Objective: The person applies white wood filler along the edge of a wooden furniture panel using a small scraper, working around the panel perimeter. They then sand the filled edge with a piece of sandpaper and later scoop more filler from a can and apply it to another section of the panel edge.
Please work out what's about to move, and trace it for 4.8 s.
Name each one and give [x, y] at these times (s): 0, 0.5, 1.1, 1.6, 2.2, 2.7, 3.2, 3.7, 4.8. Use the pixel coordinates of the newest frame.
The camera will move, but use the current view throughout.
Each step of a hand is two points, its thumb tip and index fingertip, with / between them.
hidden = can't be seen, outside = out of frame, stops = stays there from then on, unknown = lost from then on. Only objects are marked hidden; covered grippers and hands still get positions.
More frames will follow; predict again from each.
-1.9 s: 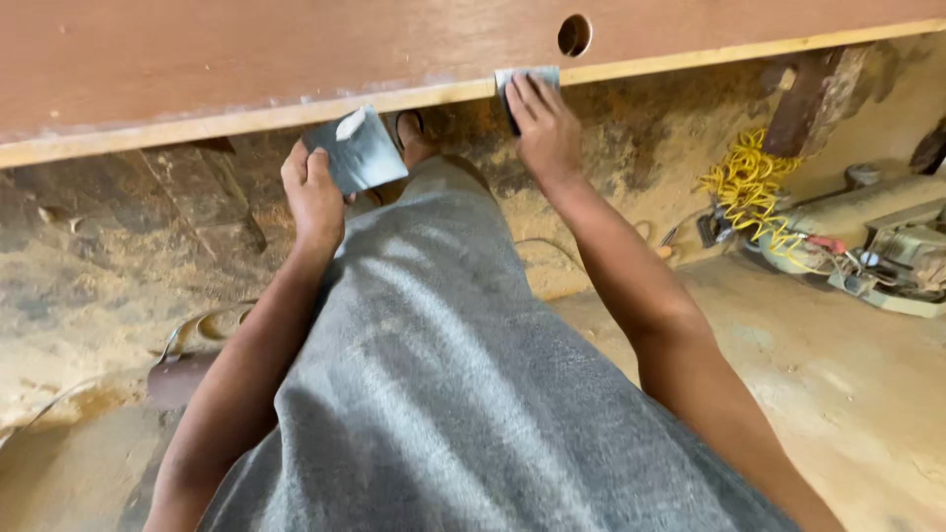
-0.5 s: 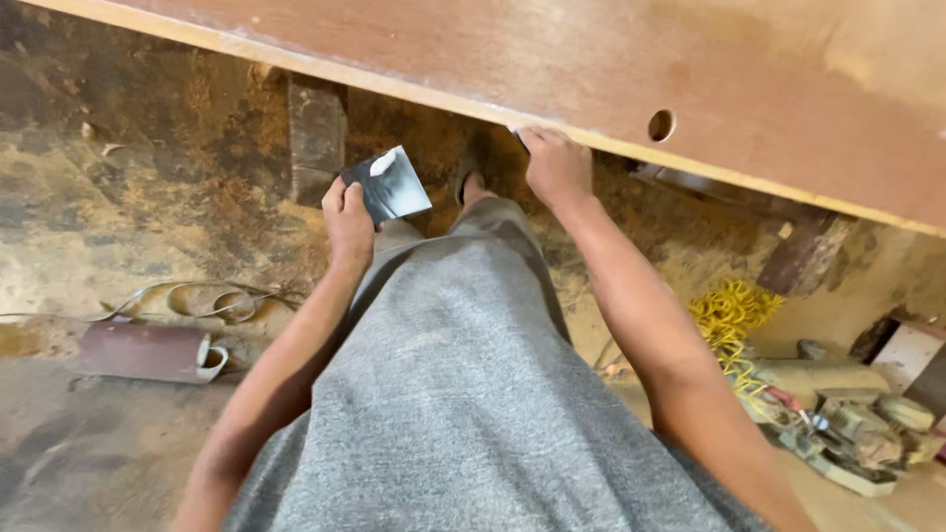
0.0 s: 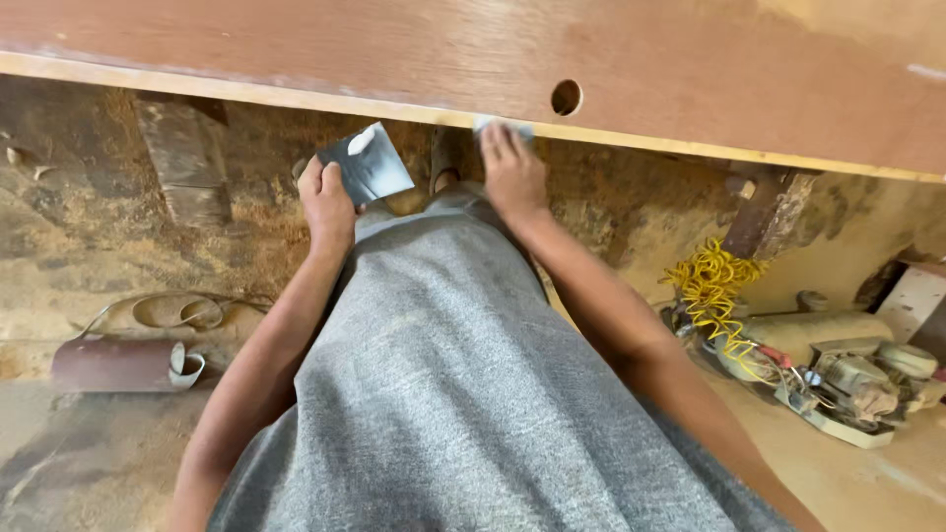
square metal scraper blade: [367, 166] [420, 169] [458, 161] [393, 88] [396, 186] [430, 189] [456, 193] [490, 190] [516, 190]
square metal scraper blade: [503, 133] [494, 128] [488, 138] [503, 143] [516, 125] [553, 151] [596, 152] [578, 151] [639, 167]
left hand: [332, 164]/[345, 152] [392, 163]/[405, 150] [444, 136]/[442, 141] [354, 67]/[381, 73] [364, 173]/[372, 151] [401, 176]/[414, 176] [432, 174]/[446, 181] [470, 168]/[481, 170] [502, 167]/[500, 174]
right hand: [506, 136]/[487, 111] [508, 142]/[485, 122] [492, 146]/[483, 123] [521, 160]/[495, 140] [536, 145]/[518, 126] [559, 163]/[544, 140] [596, 169]/[587, 147] [579, 171]/[561, 153] [645, 184]/[634, 161]

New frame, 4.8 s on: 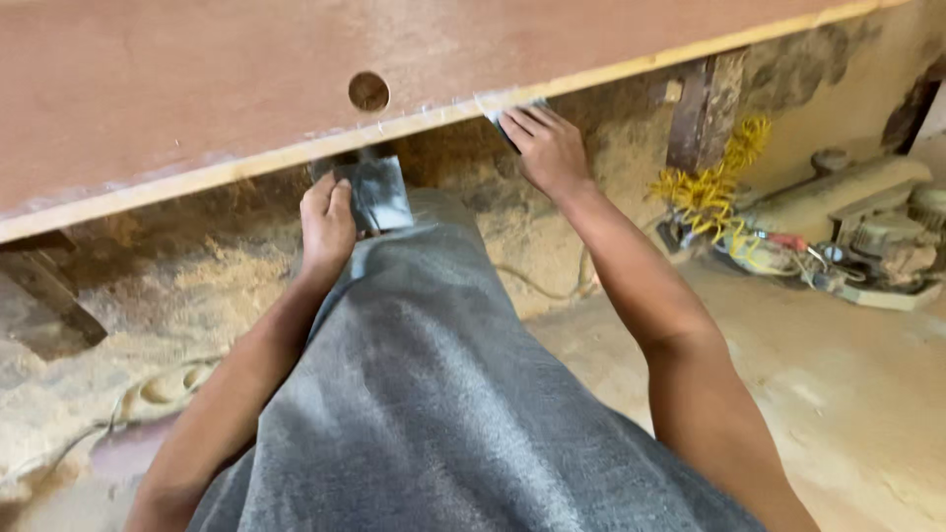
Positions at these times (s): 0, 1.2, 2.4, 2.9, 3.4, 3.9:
square metal scraper blade: [374, 195] [474, 161] [508, 92] [445, 100] [413, 157] [393, 173]
square metal scraper blade: [510, 115] [607, 63] [560, 96] [647, 30] [571, 58] [621, 69]
left hand: [344, 178]/[350, 184] [448, 151]/[460, 149] [489, 86]/[489, 75] [421, 105]/[419, 89] [389, 165]/[385, 150] [373, 181]/[369, 168]
right hand: [524, 132]/[502, 111] [615, 73]/[591, 68] [565, 124]/[561, 85] [655, 46]/[639, 16] [601, 52]/[577, 53] [641, 51]/[600, 63]

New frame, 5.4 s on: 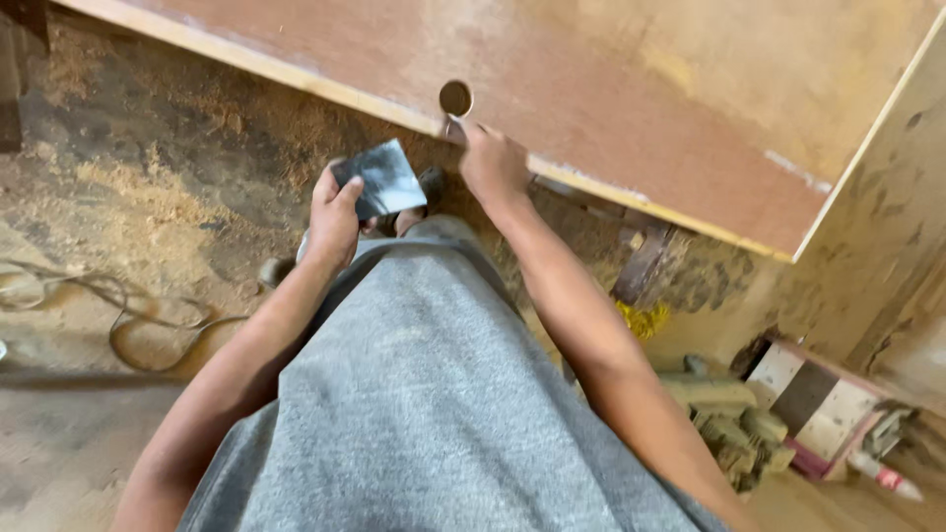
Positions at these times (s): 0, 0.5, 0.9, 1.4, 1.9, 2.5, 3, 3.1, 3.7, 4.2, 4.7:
square metal scraper blade: [380, 180] [355, 185] [352, 188] [377, 192] [392, 194] [415, 194] [513, 225] [520, 230] [644, 224] [672, 275] [744, 284]
square metal scraper blade: [455, 129] [389, 123] [459, 138] [508, 177] [506, 170] [544, 191] [610, 199] [618, 200] [626, 279] [644, 331] [742, 323]
left hand: [359, 176]/[362, 161] [332, 181]/[337, 163] [332, 180]/[336, 167] [357, 181]/[363, 170] [374, 185]/[381, 171] [401, 182]/[405, 166] [499, 218]/[501, 206] [505, 226]/[507, 213] [636, 210]/[639, 205] [661, 294]/[685, 264] [754, 272]/[754, 257]
right hand: [468, 144]/[452, 126] [403, 116]/[382, 100] [470, 142]/[445, 129] [518, 178]/[500, 156] [510, 179]/[492, 153] [560, 208]/[535, 187] [618, 215]/[599, 201] [623, 204]/[613, 191] [629, 290]/[635, 267] [656, 338]/[656, 330] [746, 328]/[751, 318]

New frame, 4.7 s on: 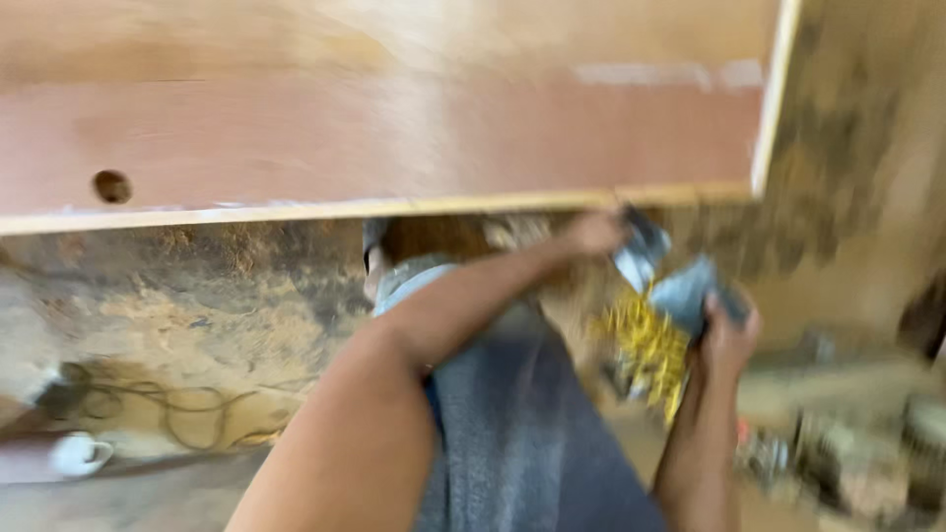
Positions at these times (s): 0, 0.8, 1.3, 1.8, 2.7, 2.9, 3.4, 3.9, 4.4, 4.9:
square metal scraper blade: [639, 248] [538, 226] [529, 255] [565, 257] [599, 253] [598, 258] [652, 236] [625, 224] [598, 257] [585, 255]
square metal scraper blade: [695, 297] [733, 205] [688, 207] [695, 206] [730, 218] [737, 201] [708, 252] [710, 259] [725, 195] [715, 214]
left hand: [639, 230]/[647, 206] [523, 227]/[514, 211] [513, 258]/[507, 243] [549, 256]/[548, 241] [585, 250]/[584, 240] [585, 254]/[584, 241] [638, 230]/[635, 219] [616, 221]/[611, 203] [587, 251]/[584, 240] [572, 255]/[568, 243]
right hand: [700, 302]/[709, 286] [737, 211]/[719, 204] [708, 204]/[677, 205] [721, 196]/[688, 191] [753, 219]/[730, 201] [745, 206]/[719, 196] [710, 273]/[715, 244] [717, 271]/[699, 258] [741, 200]/[721, 184] [724, 213]/[700, 207]

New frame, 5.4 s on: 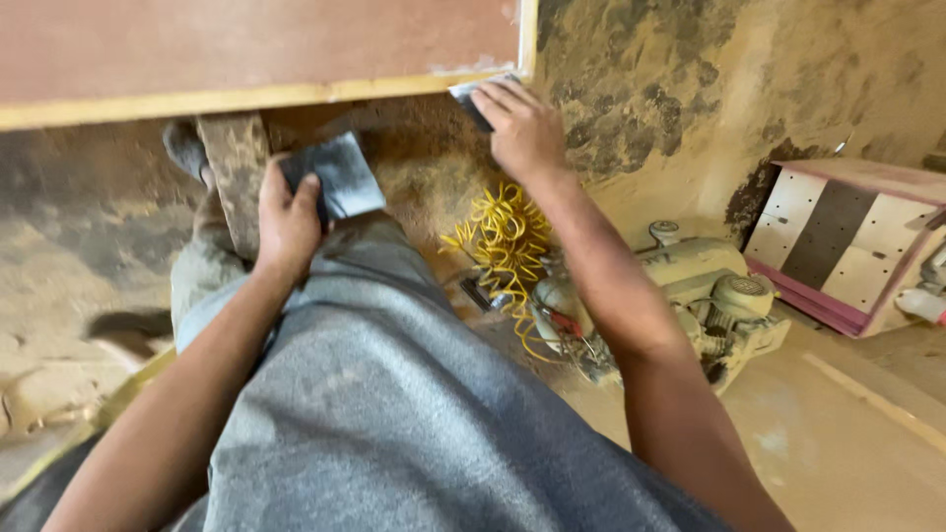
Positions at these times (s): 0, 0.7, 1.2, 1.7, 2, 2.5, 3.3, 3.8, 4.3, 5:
square metal scraper blade: [334, 179] [337, 182] [370, 153] [394, 133] [390, 130] [334, 125] [298, 159] [288, 144] [267, 132] [255, 171]
square metal scraper blade: [479, 99] [491, 117] [562, 112] [466, 164] [478, 159] [539, 128] [469, 159] [433, 175] [463, 181] [547, 151]
left hand: [313, 178]/[308, 162] [318, 181]/[316, 167] [346, 149]/[343, 131] [370, 124]/[369, 105] [370, 120]/[368, 99] [310, 124]/[303, 102] [269, 163]/[264, 133] [262, 137]/[267, 118] [236, 119]/[238, 101] [226, 164]/[225, 150]
right hand: [500, 107]/[475, 89] [514, 132]/[501, 102] [574, 116]/[573, 109] [465, 192]/[456, 199] [480, 175]/[473, 150] [541, 129]/[541, 132] [484, 98]/[526, 75] [446, 181]/[448, 172] [470, 182]/[468, 178] [550, 141]/[556, 134]

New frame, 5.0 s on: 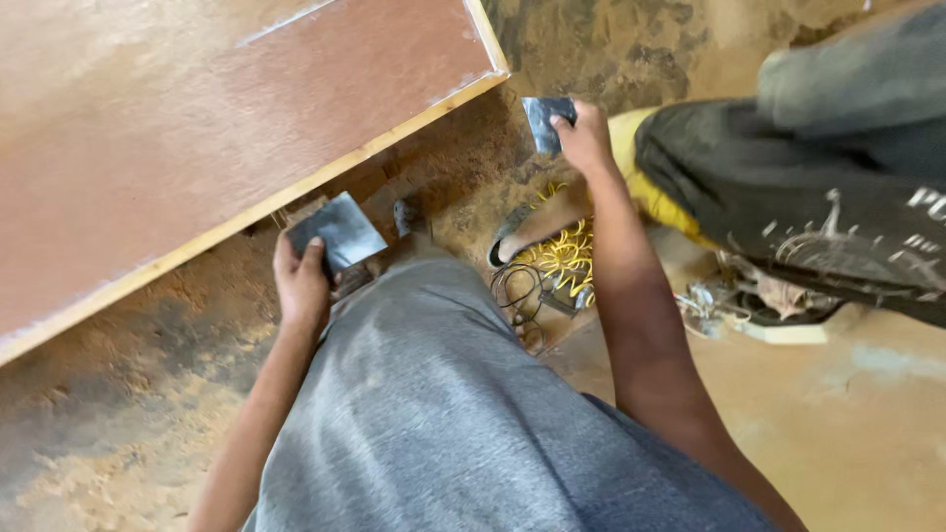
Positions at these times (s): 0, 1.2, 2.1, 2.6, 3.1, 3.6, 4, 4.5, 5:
square metal scraper blade: [337, 235] [359, 245] [359, 255] [357, 258] [360, 271] [359, 197] [249, 215] [97, 427] outside
square metal scraper blade: [548, 123] [521, 79] [522, 36] [515, 67] [559, 90] [557, 71] [374, 238] [216, 344] [31, 478]
left hand: [317, 238]/[313, 228] [341, 256]/[334, 246] [344, 265]/[336, 255] [340, 267]/[332, 258] [348, 286]/[340, 278] [342, 205]/[334, 192] [225, 225]/[218, 201] [64, 449]/[47, 431] outside
right hand: [547, 113]/[550, 106] [530, 67]/[525, 58] [529, 42]/[533, 38] [518, 49]/[522, 39] [551, 77]/[552, 64] [566, 51]/[568, 46] [395, 234]/[391, 223] [176, 326]/[193, 320] [1, 478]/[12, 461]

